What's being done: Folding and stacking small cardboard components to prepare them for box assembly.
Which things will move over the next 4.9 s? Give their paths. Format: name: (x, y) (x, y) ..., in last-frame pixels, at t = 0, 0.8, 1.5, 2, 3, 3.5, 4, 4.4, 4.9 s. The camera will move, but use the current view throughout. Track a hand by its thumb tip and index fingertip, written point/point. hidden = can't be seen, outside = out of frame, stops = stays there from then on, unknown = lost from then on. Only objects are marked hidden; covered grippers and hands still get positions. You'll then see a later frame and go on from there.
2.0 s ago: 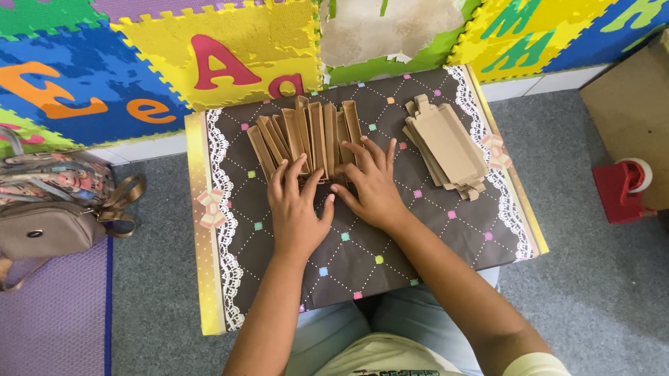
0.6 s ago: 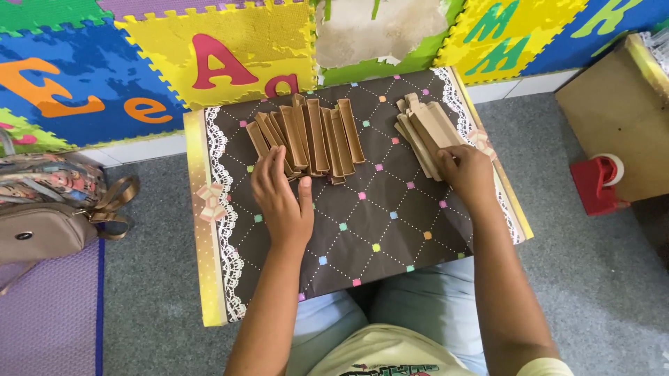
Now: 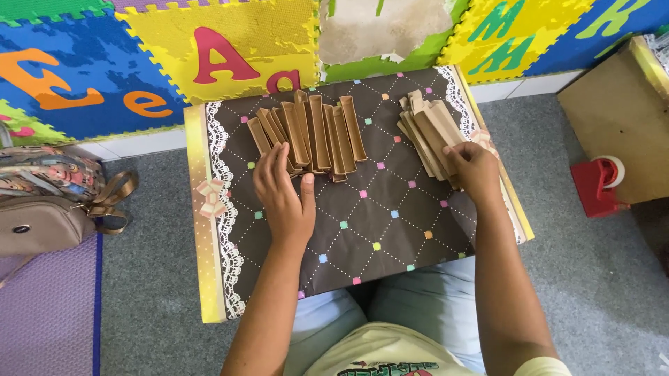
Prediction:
brown cardboard tray piece: (444, 136) (389, 189) (393, 197) (392, 206) (371, 207) stops
left hand: (308, 173)/(286, 143) (315, 182)/(304, 150) (374, 218)/(383, 217) (383, 229)/(381, 228) (359, 225)/(363, 221) stops
right hand: (441, 156)/(444, 160) (408, 209)/(411, 208) (401, 219)/(392, 217) (392, 228)/(395, 220) (389, 216)/(383, 219) (359, 350)/(335, 362) outside outside outside

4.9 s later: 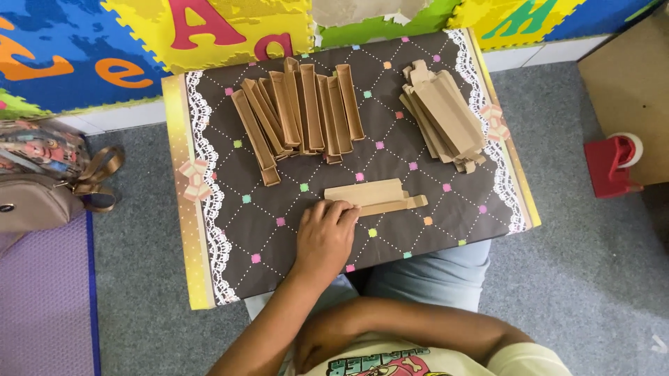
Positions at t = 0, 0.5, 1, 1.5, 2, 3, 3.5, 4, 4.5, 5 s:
brown cardboard tray piece: (366, 198) (368, 196) (368, 194) (368, 194) (368, 201) (364, 203) (367, 201) (368, 207) (365, 186) (360, 178)
left hand: (351, 214)/(358, 210) (355, 227)/(363, 210) (357, 209)/(346, 178) (358, 207)/(352, 178) (359, 210)/(359, 203) (353, 213)/(355, 201) (352, 206)/(358, 203) (341, 227)/(357, 211) (353, 204)/(355, 188) (345, 193)/(350, 188)
right hand: (305, 369)/(303, 375) (382, 228)/(377, 214) (382, 206)/(376, 177) (384, 207)/(375, 176) (383, 208)/(375, 199) (379, 205)/(379, 200) (382, 203)/(377, 203) (393, 228)/(377, 209) (374, 205)/(371, 193) (368, 190)/(365, 177)

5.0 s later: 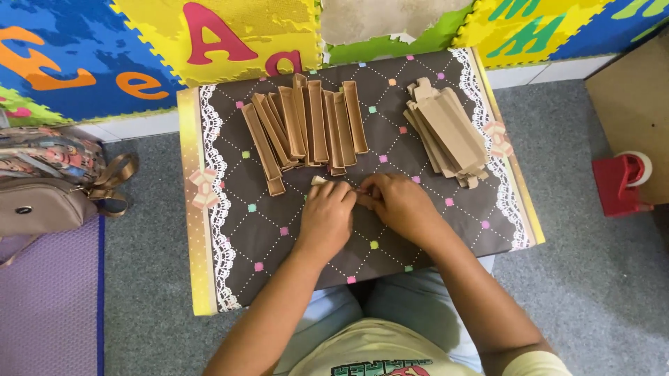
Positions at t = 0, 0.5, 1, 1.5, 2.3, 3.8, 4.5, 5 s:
brown cardboard tray piece: (362, 192) (359, 199) (342, 202) (337, 222) (323, 205) (347, 205) (349, 212) (350, 216)
left hand: (347, 207)/(352, 203) (354, 193)/(347, 168) (335, 183)/(349, 193) (317, 183)/(333, 175) (314, 184)/(329, 175) (347, 199)/(349, 167) (352, 212)/(352, 165) (353, 216)/(357, 183)
right hand: (370, 204)/(366, 191) (369, 206)/(361, 192) (344, 216)/(345, 216) (337, 231)/(341, 231) (334, 236)/(339, 215) (347, 217)/(362, 170) (370, 200)/(367, 175) (373, 190)/(377, 167)

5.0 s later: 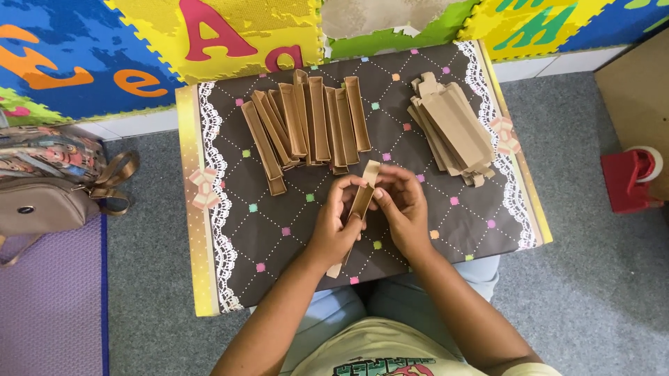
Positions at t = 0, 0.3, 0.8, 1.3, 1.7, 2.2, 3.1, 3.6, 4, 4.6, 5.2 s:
brown cardboard tray piece: (354, 217) (352, 222) (347, 229) (348, 229) (349, 232) (347, 234) (348, 234) (346, 234) (340, 246) (328, 186) (344, 228)
left hand: (357, 217)/(361, 183) (359, 211)/(361, 189) (358, 205)/(356, 186) (359, 197)/(365, 173) (364, 201)/(374, 175) (365, 201)/(372, 177) (364, 200)/(374, 178) (355, 199)/(362, 174) (355, 207)/(364, 167) (297, 177)/(304, 159) (345, 194)/(360, 187)
right hand: (377, 191)/(381, 167) (373, 193)/(374, 170) (375, 193)/(366, 189) (365, 195)/(365, 185) (371, 196)/(372, 191) (373, 197)/(375, 198) (371, 198)/(371, 196) (377, 197)/(361, 184) (371, 213)/(354, 196) (370, 210)/(383, 192) (373, 202)/(362, 181)

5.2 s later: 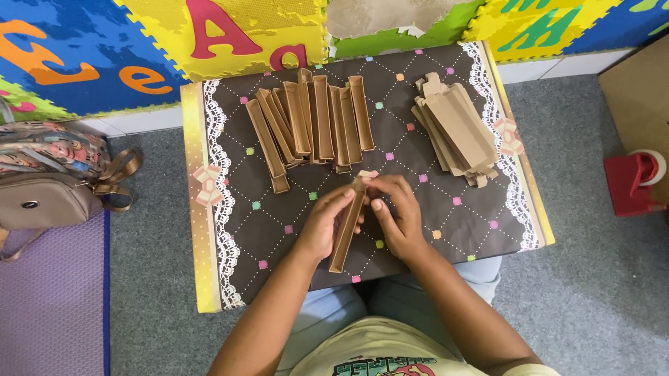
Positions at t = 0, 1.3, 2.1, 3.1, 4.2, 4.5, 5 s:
brown cardboard tray piece: (348, 226) (346, 232) (347, 233) (347, 234) (352, 234) (351, 193) (352, 195)
left hand: (349, 192)/(364, 185) (352, 195)/(372, 191) (353, 188)/(372, 171) (356, 194)/(367, 167) (368, 198)/(373, 171) (324, 180)/(318, 155) (325, 186)/(325, 181)
right hand: (378, 200)/(366, 180) (366, 200)/(368, 196) (359, 201)/(361, 190) (361, 196)/(364, 189) (371, 195)/(373, 196) (349, 218)/(358, 176) (367, 199)/(370, 193)

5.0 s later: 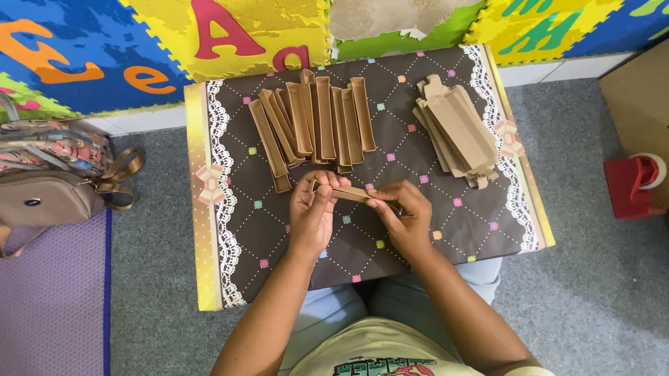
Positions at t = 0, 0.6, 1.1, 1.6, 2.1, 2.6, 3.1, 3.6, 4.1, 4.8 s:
brown cardboard tray piece: (353, 194) (335, 201) (356, 227) (356, 225) (351, 234) (353, 236) (354, 228) (324, 185) stops
left hand: (326, 185)/(327, 181) (304, 176)/(314, 152) (375, 202)/(382, 189) (371, 217)/(378, 177) (368, 195)/(377, 190) (370, 193)/(377, 188) (361, 189)/(367, 184) (279, 184)/(290, 166) (306, 176)/(315, 172) (340, 187)/(348, 189)
right hand: (368, 199)/(371, 193) (364, 226)/(357, 194) (376, 193)/(373, 185) (379, 194)/(378, 191) (371, 196)/(369, 193) (374, 196)/(374, 193) (374, 194)/(369, 184) (363, 200)/(369, 197) (359, 208)/(366, 206) (358, 207)/(364, 205)

